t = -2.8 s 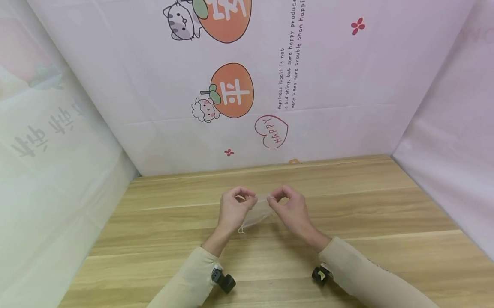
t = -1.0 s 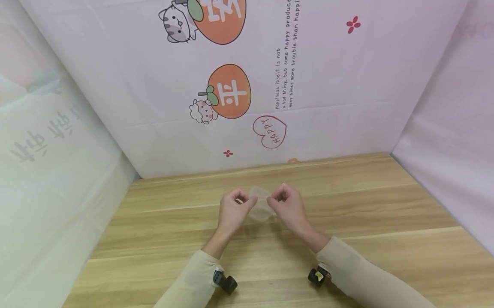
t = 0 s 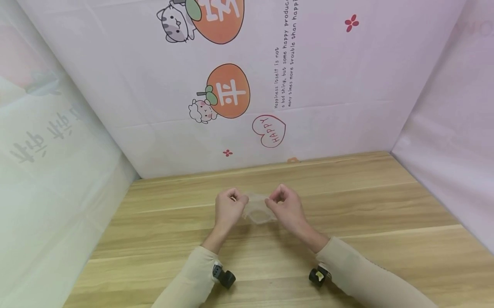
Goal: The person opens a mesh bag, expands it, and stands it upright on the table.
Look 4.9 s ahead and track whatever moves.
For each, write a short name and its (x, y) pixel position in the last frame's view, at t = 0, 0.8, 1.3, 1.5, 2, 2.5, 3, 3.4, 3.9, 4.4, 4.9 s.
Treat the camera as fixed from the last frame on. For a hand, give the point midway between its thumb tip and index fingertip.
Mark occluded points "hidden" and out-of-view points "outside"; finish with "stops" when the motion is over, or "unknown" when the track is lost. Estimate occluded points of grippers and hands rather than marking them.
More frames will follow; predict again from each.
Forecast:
white mesh drawstring bag: (258, 208) (260, 199) (257, 202) (257, 203) (259, 205) (259, 208) (262, 202) (261, 204) (255, 203) (256, 201) (254, 195)
left hand: (247, 201) (257, 201) (255, 200) (256, 201) (257, 203) (257, 199) (260, 204) (257, 203) (254, 201) (254, 201) (261, 208)
right hand: (273, 200) (277, 194) (271, 196) (266, 189) (260, 191) (263, 193) (265, 188) (265, 189) (268, 196) stops

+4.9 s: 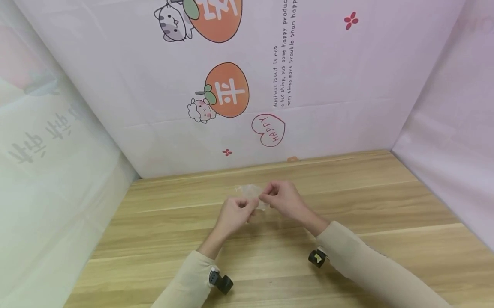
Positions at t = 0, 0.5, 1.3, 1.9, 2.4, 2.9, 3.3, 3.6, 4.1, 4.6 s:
left hand: (260, 208) (257, 209) (256, 206) (257, 208) (258, 207) (255, 198) stops
right hand: (267, 198) (269, 199) (266, 200) (270, 198) (265, 194) (266, 198) (266, 197) (265, 191) (268, 195) (266, 187)

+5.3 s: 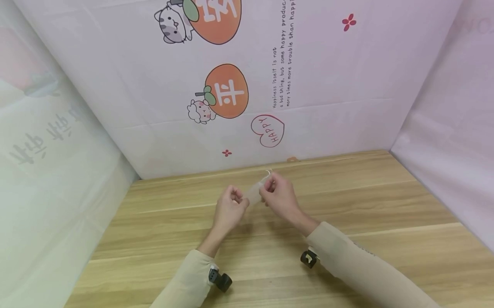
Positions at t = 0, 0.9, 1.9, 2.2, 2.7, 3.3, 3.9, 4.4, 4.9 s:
white mesh drawstring bag: (257, 191) (254, 195) (254, 196) (254, 195) (251, 198) (252, 201) (251, 201) (250, 194) (245, 185)
left hand: (249, 199) (248, 197) (248, 192) (251, 192) (250, 193) (251, 193) (250, 193) (246, 188) (240, 181)

